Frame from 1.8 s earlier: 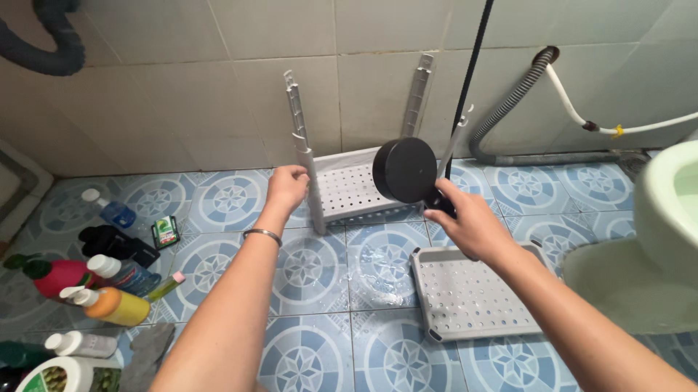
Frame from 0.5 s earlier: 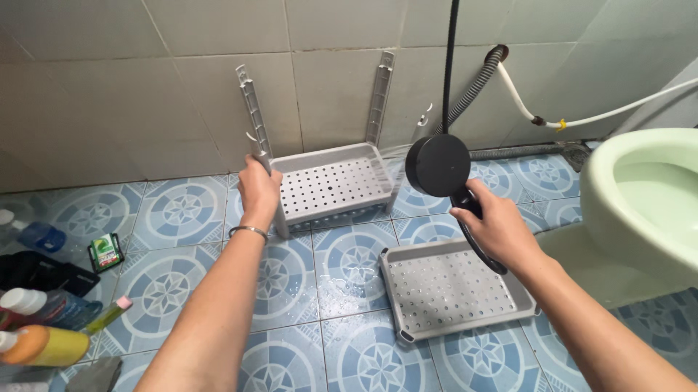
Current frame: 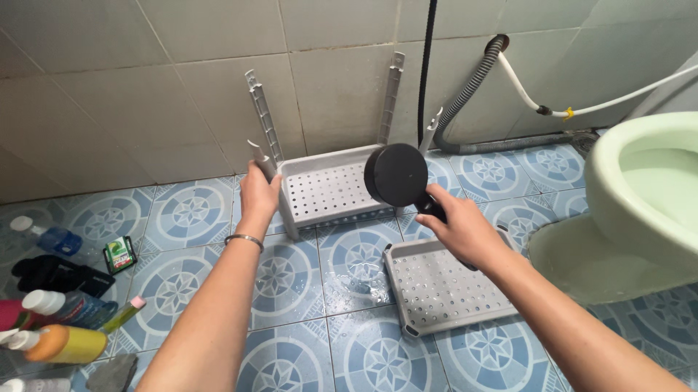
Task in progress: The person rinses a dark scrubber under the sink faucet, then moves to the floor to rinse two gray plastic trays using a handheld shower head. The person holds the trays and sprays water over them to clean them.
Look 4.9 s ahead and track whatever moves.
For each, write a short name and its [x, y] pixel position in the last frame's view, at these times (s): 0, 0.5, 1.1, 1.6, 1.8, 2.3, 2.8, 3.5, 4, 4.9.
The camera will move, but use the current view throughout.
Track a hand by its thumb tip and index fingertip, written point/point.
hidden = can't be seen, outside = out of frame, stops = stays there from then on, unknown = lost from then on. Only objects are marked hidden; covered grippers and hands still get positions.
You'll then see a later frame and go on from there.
black handheld shower head: [398, 176] [438, 187] [368, 204] [393, 191] [422, 180] [456, 165] [409, 182] [388, 193] [435, 165] [427, 164]
left hand: [279, 177]/[261, 167] [280, 187]/[268, 189] [275, 189]/[270, 184] [279, 193]/[273, 186] [281, 191]/[275, 185] [280, 187]/[274, 182] [282, 189]/[274, 182] [281, 190]/[274, 182] [280, 188]/[271, 173] [279, 188]/[269, 166]
right hand: [419, 218]/[426, 198] [454, 223]/[461, 205] [391, 237]/[394, 215] [413, 225]/[418, 205] [438, 216]/[444, 197] [469, 205]/[476, 184] [428, 218]/[435, 199] [409, 229]/[413, 205] [447, 204]/[458, 186] [443, 202]/[452, 184]

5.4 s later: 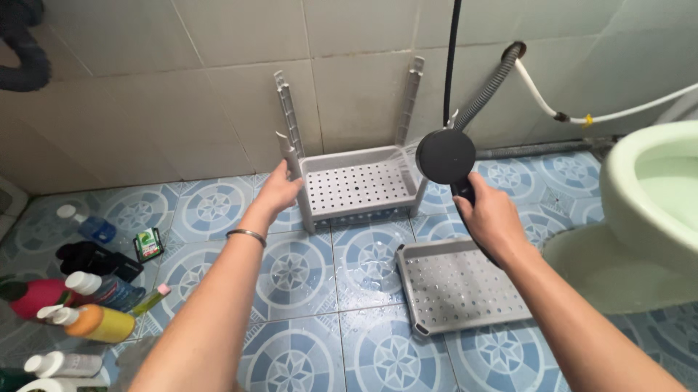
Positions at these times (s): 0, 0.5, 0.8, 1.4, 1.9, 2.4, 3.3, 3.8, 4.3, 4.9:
black handheld shower head: [447, 159] [451, 157] [432, 163] [451, 152] [415, 161] [413, 163] [395, 177] [387, 194] [422, 179] [448, 168]
left hand: [300, 180]/[286, 160] [293, 186]/[275, 153] [302, 188]/[282, 153] [308, 185]/[284, 154] [311, 190]/[289, 156] [310, 190]/[284, 160] [311, 191]/[286, 161] [315, 193]/[291, 163] stops
right hand: [457, 200]/[467, 179] [456, 197]/[467, 181] [441, 203]/[450, 182] [454, 194]/[466, 180] [427, 201]/[435, 178] [424, 206]/[430, 177] [411, 215]/[420, 194] [410, 229]/[416, 209] [440, 215]/[447, 198] [462, 205]/[470, 186]

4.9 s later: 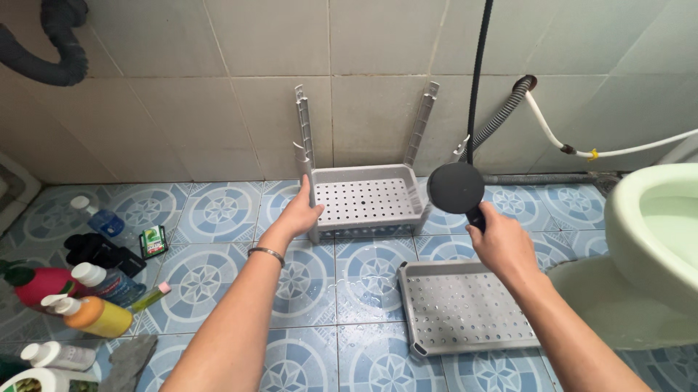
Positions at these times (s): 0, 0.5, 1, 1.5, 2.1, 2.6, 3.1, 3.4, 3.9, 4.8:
black handheld shower head: [457, 191] [469, 176] [451, 179] [449, 185] [468, 191] [488, 213] [482, 236] [474, 236] [472, 234] [439, 230]
gray perforated tray with black corners: [469, 307] [469, 307] [469, 307] [469, 307] [469, 307] [460, 292] [450, 290] [433, 288] [383, 274] [379, 266]
left hand: [322, 207]/[302, 174] [324, 207]/[303, 174] [327, 210]/[309, 177] [327, 211]/[309, 177] [367, 245]/[367, 238] [401, 293]/[384, 285] [391, 308]/[379, 297] [369, 298]/[362, 289] [324, 291]/[318, 284] [340, 266]/[333, 246]
right hand: [469, 228]/[478, 210] [475, 216]/[485, 197] [464, 219]/[473, 197] [465, 222]/[471, 203] [493, 227]/[497, 202] [516, 247]/[513, 227] [513, 262]/[510, 241] [504, 263]/[501, 243] [501, 263]/[501, 237] [466, 258]/[466, 237]

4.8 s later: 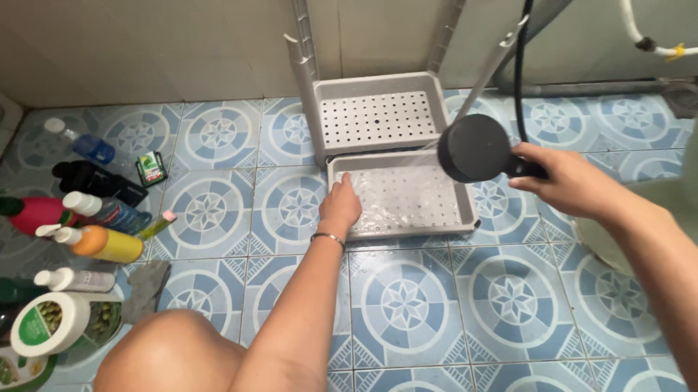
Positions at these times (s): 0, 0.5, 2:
black handheld shower head: [477, 149] [453, 134] [405, 181]
left hand: [354, 197]/[346, 175] [405, 165]/[407, 175] [349, 227]/[345, 215]
right hand: [511, 183]/[511, 157] [489, 173]/[488, 145] [442, 211]/[437, 186]

